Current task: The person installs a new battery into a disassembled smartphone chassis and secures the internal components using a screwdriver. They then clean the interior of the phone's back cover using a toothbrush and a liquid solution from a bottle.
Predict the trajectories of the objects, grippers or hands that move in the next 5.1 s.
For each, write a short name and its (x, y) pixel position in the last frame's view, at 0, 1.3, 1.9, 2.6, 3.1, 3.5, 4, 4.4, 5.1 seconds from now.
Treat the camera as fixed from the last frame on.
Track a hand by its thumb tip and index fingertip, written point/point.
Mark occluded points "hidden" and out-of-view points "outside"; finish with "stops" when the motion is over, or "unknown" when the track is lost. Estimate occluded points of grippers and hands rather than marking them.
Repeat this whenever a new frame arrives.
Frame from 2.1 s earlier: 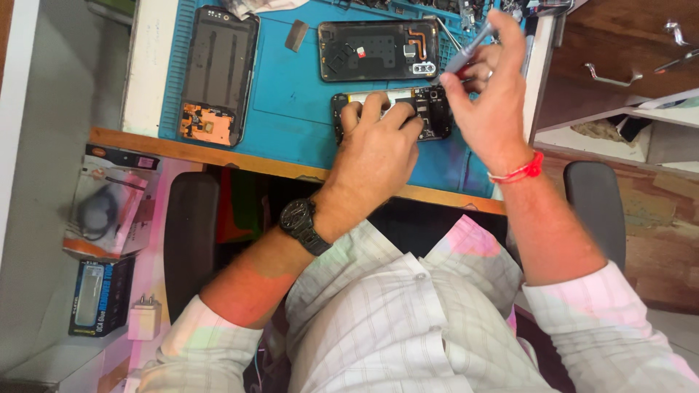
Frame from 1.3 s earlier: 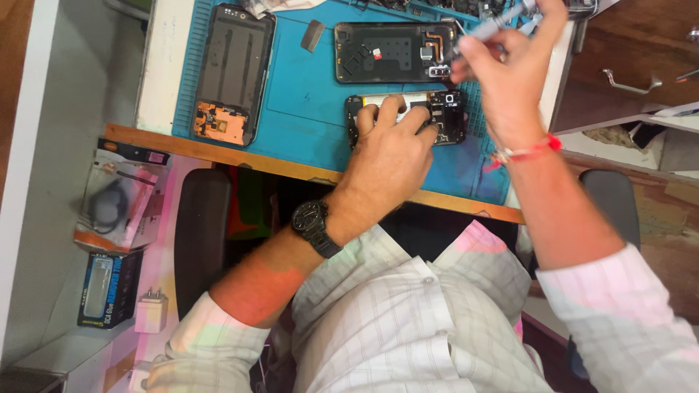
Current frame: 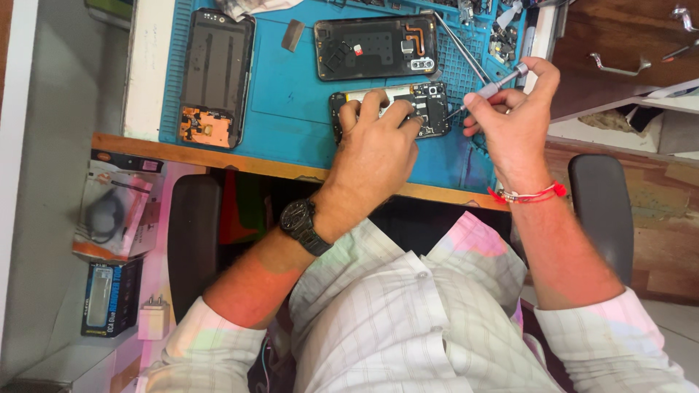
silver precision screwdriver: (488, 91) (489, 90) (466, 108) (475, 105) (473, 107) (475, 106) (475, 120) (434, 173) (434, 173)
left hand: (410, 144)/(417, 124) (409, 144)/(415, 125) (408, 146)/(414, 126) (409, 147)/(414, 126) (409, 147)/(414, 128) (409, 148)/(414, 126) (409, 150)/(412, 127) (327, 91)/(323, 74) (305, 90)/(312, 67)
right hand: (470, 97)/(520, 63) (469, 104)/(526, 63) (466, 118)/(488, 92) (469, 113)/(499, 87) (471, 115)/(495, 94) (472, 116)/(501, 94) (467, 133)/(472, 99) (424, 112)/(421, 66) (405, 86)/outside

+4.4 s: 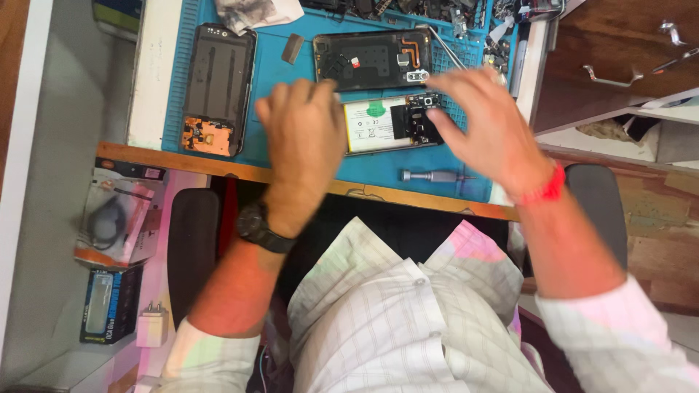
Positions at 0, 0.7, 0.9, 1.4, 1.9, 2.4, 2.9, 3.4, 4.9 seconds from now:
black phone back cover: (371, 60) (370, 60) (371, 56) (375, 53) (401, 30) (479, 65) (460, 194) (450, 179) (359, 86)
wooden work drawer with blue mat: (306, 136) (306, 136) (306, 136) (306, 136) (306, 136) (306, 136) (343, 56) outside outside
left hand: (335, 101)/(332, 86) (314, 101)/(321, 79) (309, 105)/(317, 76) (309, 103)/(321, 79) (309, 101)/(317, 86) (328, 119)/(329, 95) (349, 48)/(350, 33) outside (299, 60)/(387, 49)
right hand: (428, 123)/(426, 79) (410, 98)/(383, 16) (409, 95)/(386, 12) (414, 81)/(391, 17) (445, 48)/(442, 33) (516, 84)/(500, 68) (504, 200)/(485, 157) (489, 148)/(486, 128) outside

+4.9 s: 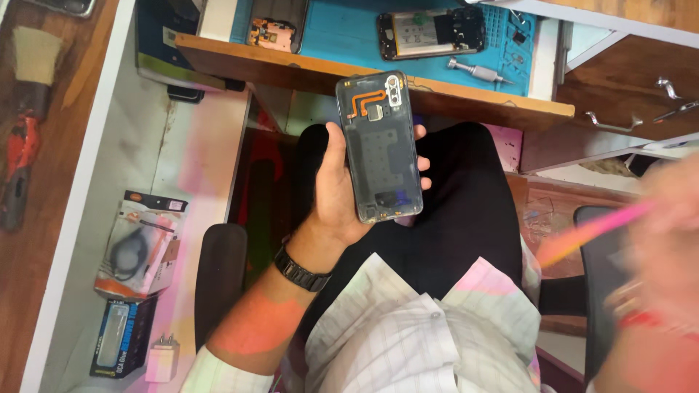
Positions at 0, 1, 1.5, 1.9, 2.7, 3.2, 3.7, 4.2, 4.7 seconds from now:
black phone back cover: (379, 146) (394, 155) (397, 157) (385, 153) (393, 154) (377, 148) (357, 134) (325, 127) (304, 132)
yellow and pink toothbrush: (595, 229) (438, 230) (405, 235) (418, 230) (408, 226) (441, 226) (398, 202) (385, 233) (392, 214)
left hand: (323, 120)/(402, 110) (347, 125)/(417, 142) (348, 127)/(422, 144) (338, 124)/(409, 135) (351, 124)/(417, 140) (328, 120)/(400, 130) (306, 120)/(380, 105) (269, 114)/(350, 102) (240, 140)/(317, 96)
right hand: outside (456, 243)/(403, 230) (445, 250)/(392, 238) (445, 244)/(392, 233) (452, 237)/(395, 227) (453, 233)/(405, 223) (413, 222)/(392, 184) (381, 240)/(359, 205) (386, 226)/(367, 195)

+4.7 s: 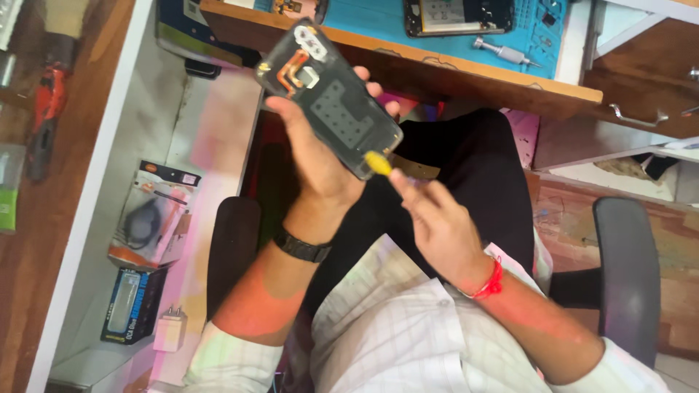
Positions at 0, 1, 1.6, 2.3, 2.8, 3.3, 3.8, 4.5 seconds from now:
black phone back cover: (329, 99) (329, 99) (336, 104) (425, 158) (381, 123) (355, 129) (378, 151) (377, 152)
yellow and pink toothbrush: (410, 192) (412, 184) (408, 227) (447, 205) (458, 195) (449, 215) (425, 213) (417, 208)
left hand: (264, 102)/(345, 63) (267, 96)/(348, 63) (275, 105)/(366, 76) (392, 209)/(436, 118) (335, 149)/(408, 109) (299, 101)/(371, 97) (349, 124)/(393, 125) (350, 128)/(381, 128)
right hand: (402, 204)/(387, 171) (408, 194)/(399, 164) (411, 233)/(394, 209) (446, 212)/(435, 187) (439, 196)/(418, 172) (426, 208)/(419, 183) (425, 205)/(420, 173) (415, 216)/(402, 203)

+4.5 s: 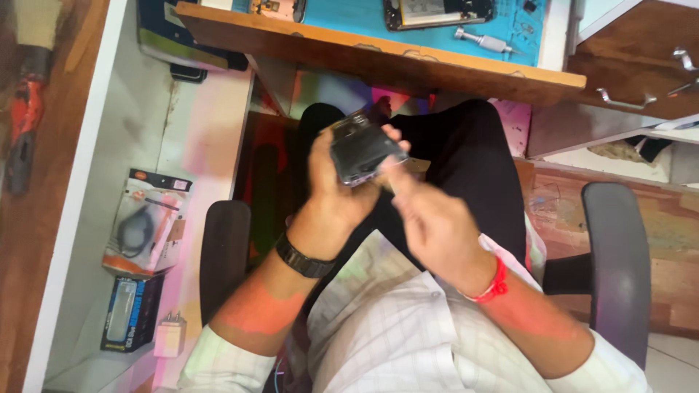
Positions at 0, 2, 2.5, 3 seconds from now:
black phone back cover: (365, 147) (417, 180) (415, 173) (421, 180)
yellow and pink toothbrush: (406, 202) (478, 100) (449, 103) (448, 115)
left hand: (337, 124)/(367, 123) (399, 142)/(451, 178) (401, 142)/(441, 171) (412, 155)/(442, 190)
right hand: (405, 210)/(391, 198) (499, 54)/(474, 52) unknown

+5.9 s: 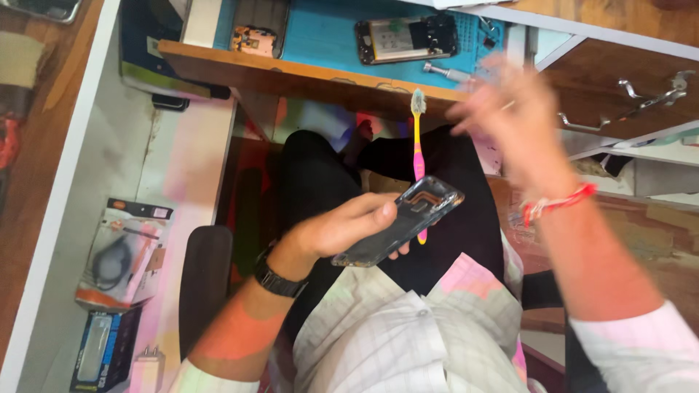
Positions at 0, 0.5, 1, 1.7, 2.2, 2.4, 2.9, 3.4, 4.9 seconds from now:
black phone back cover: (400, 223) (359, 172) (343, 164) (339, 158) (303, 142) (284, 140) (285, 138) stops
yellow and pink toothbrush: (419, 165) (478, 145) (401, 230) (416, 216) (367, 236) (362, 234) (360, 226) (404, 208) (362, 185)
left hand: (389, 207)/(422, 223) (310, 136)/(388, 146) (289, 131)/(374, 152) (283, 129)/(363, 136) (245, 147)/(314, 112) (226, 146)/(297, 106) (225, 147)/(289, 104) (226, 139)/(296, 102) (242, 132)/(312, 111)
right hand: (485, 99)/(489, 73) (482, 130)/(485, 93) (374, 246)/(351, 233) (387, 222)/(357, 218) (350, 229)/(329, 206) (347, 222)/(328, 200) (343, 219)/(321, 196) (390, 203)/(375, 180) (358, 188)/(334, 144)

